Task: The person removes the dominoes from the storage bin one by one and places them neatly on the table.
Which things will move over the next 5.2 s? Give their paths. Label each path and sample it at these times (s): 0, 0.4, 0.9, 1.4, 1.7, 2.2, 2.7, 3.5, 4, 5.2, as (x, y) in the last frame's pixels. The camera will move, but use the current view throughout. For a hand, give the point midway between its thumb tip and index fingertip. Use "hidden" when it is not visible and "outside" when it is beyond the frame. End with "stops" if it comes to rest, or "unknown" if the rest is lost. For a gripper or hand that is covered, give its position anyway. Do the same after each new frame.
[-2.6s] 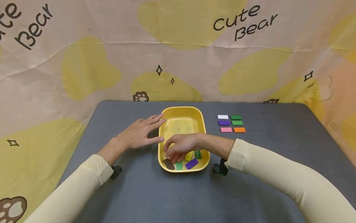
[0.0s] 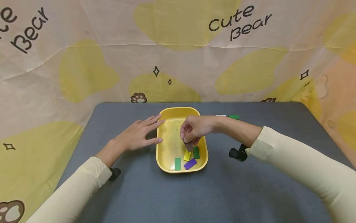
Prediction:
brown domino: (189, 146) (195, 139) (200, 134) (213, 132) (219, 134) (225, 136) stops
right hand: (182, 142) (190, 134) (200, 130) (216, 131) (221, 133) (228, 135) (228, 135) (228, 136) (227, 132) (185, 134)

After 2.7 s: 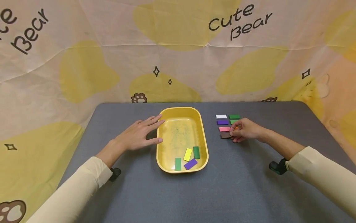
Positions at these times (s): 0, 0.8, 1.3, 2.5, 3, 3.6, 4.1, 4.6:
yellow domino: (188, 154) (188, 154) (188, 154) (188, 154) (188, 154) (186, 157) (184, 162) (183, 164)
right hand: (229, 135) (229, 136) (227, 132) (185, 134) (180, 139) (174, 144) (174, 151) (172, 157)

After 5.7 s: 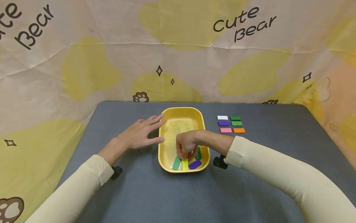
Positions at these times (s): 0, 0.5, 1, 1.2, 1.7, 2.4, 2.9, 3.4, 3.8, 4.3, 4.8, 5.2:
yellow domino: (185, 164) (185, 164) (191, 151) (194, 145) (219, 130) (242, 133) (241, 137) stops
right hand: (180, 160) (182, 161) (189, 146) (194, 142) (220, 128) (244, 131) (243, 136) (243, 136) (243, 136) (244, 135) (226, 122) (201, 121)

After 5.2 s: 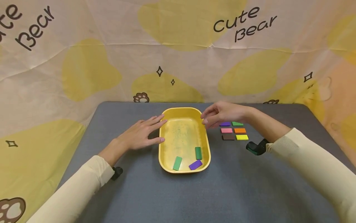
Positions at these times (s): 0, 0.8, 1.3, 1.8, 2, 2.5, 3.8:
light green domino: (177, 164) (177, 164) (177, 164) (177, 164) (176, 165) (174, 166) (188, 148)
right hand: (201, 121) (182, 144) (176, 149) (173, 155) (171, 157) (172, 161) (187, 144)

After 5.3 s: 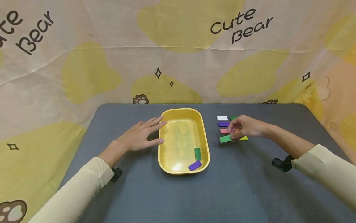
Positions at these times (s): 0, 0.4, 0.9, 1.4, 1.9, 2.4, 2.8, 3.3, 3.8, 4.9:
light green domino: (226, 139) (228, 143) stops
right hand: (228, 137) (231, 141) (232, 143) (232, 144) (232, 143) (233, 142) (232, 143) (232, 140) (217, 129) (190, 149)

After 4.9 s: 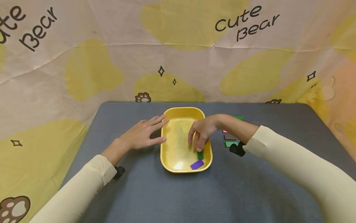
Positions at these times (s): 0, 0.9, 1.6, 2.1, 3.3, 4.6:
purple domino: (197, 165) (198, 165) (197, 168) (195, 169) (199, 153) (238, 136)
right hand: (192, 148) (193, 162) (191, 168) (191, 169) (194, 151) (236, 137)

